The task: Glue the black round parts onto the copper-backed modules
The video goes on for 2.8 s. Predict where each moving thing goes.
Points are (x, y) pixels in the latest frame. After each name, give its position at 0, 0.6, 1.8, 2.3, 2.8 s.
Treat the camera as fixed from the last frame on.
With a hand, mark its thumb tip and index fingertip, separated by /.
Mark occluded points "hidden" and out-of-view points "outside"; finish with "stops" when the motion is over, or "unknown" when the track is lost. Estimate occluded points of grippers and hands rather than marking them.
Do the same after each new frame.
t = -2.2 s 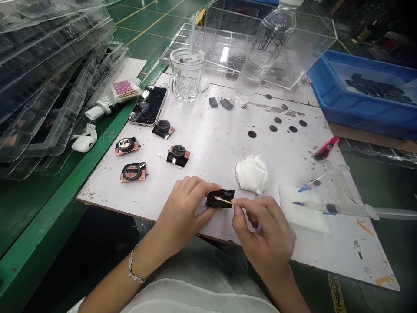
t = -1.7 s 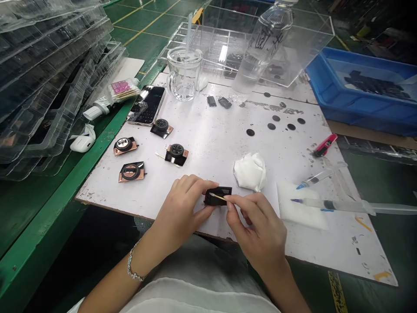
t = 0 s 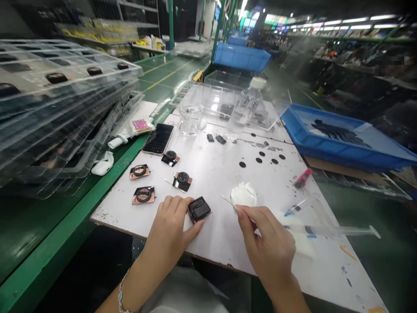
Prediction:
black and copper module: (199, 210) (187, 203) stops
wooden cotton swab: (229, 201) (221, 186) hidden hidden (223, 187)
left hand: (199, 217)/(196, 201) (144, 155)/(149, 137) (142, 140)/(144, 133) (143, 144)/(146, 137) (144, 146)/(146, 144)
right hand: (241, 210)/(238, 211) (225, 197)/(225, 191) unknown

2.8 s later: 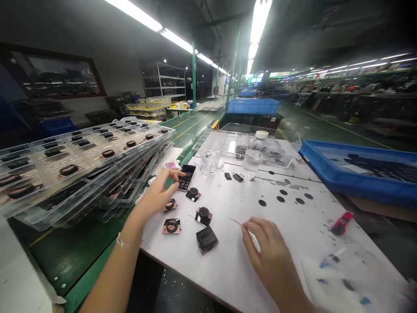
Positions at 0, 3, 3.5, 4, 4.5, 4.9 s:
black and copper module: (207, 239) hidden hidden outside (240, 278) (242, 280)
wooden cotton swab: (237, 223) hidden hidden (225, 236) stops

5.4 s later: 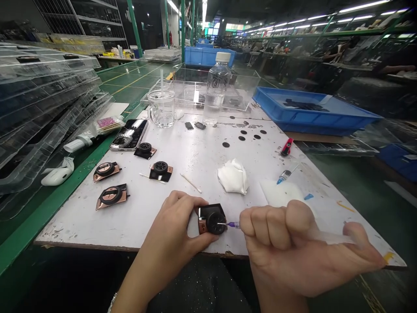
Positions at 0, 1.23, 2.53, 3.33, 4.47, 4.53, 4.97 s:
large clear glue syringe: (296, 233) outside (339, 187) stops
black round disc: (226, 145) (226, 145) (215, 161) (214, 221) stops

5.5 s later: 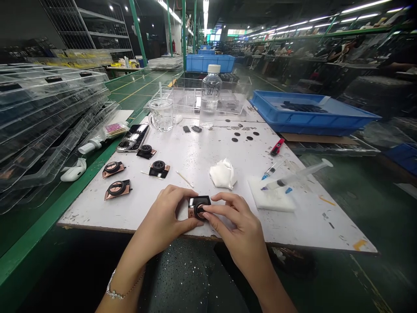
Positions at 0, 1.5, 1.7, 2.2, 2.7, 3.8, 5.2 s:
black and copper module: (199, 208) (90, 188) stops
large clear glue syringe: (296, 176) (304, 177) (304, 177) (331, 233) (246, 191) (280, 267) (295, 180)
black round disc: (201, 211) (90, 185) stops
black and copper module: (159, 169) (159, 169) (160, 159) (198, 205) stops
left hand: (199, 217)/(197, 196) (155, 168)/(161, 156) (163, 161)/(168, 155) (196, 197)/(201, 220) (194, 196)/(200, 215) (192, 195)/(202, 213) (193, 196)/(198, 218)
right hand: (209, 211)/(205, 209) (287, 164)/(325, 153) (288, 170)/(290, 167) unknown

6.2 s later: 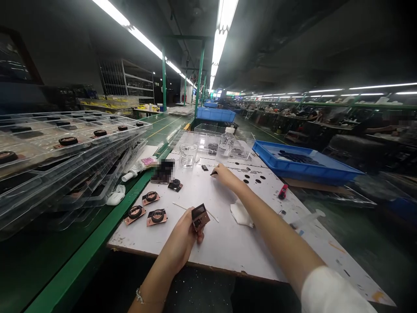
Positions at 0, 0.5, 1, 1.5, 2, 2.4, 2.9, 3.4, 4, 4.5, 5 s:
large clear glue syringe: (306, 221) (306, 221) (306, 221) (306, 221) (306, 221) (306, 221) (306, 221) (306, 221) (306, 221) (306, 221) (334, 239)
black and copper module: (200, 217) (199, 223) (201, 223) (204, 222) (210, 215) (212, 217) (211, 216) (211, 217) (213, 217) (231, 233) (234, 240)
small black rectangular cover: (214, 172) (207, 224) (204, 226) (204, 227) (211, 219) (211, 221) (211, 220) (211, 223) (213, 220) hidden hidden
left hand: (196, 207)/(200, 219) (196, 215)/(202, 225) (199, 215)/(207, 224) (197, 211)/(204, 221) (207, 218)/(200, 213) (205, 217)/(199, 211) (204, 217)/(189, 212) (208, 221)/(202, 220) (210, 223)/(204, 216) (243, 251)/(232, 222) (246, 261)/(230, 229)
right hand: (209, 175)/(211, 173) (214, 221)/(215, 217) (211, 222)/(213, 217) (212, 221)/(212, 217) (218, 218)/(221, 214) (219, 219)/(222, 217) (219, 217)/(217, 214) (217, 218)/(217, 216) (218, 224)/(222, 225) (287, 239)/(333, 240) (318, 226)/(315, 224)

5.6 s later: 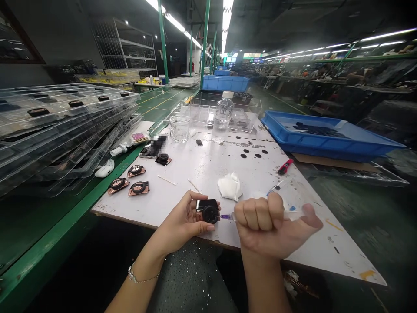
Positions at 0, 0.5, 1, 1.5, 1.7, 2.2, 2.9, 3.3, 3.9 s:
large clear glue syringe: (270, 216) (262, 214) (276, 230) (358, 213) (295, 195) (300, 195) stops
black round disc: (243, 156) (243, 156) (243, 156) (243, 156) (243, 156) (237, 162) (224, 173) (225, 195) (215, 204)
right hand: (314, 202)/(279, 222) (307, 201)/(273, 222) (324, 240)/(269, 247) outside/(327, 190) (326, 194)/(289, 183) (228, 159)/(232, 153) (223, 172)/(222, 170) (225, 194)/(226, 188) (218, 205)/(216, 202)

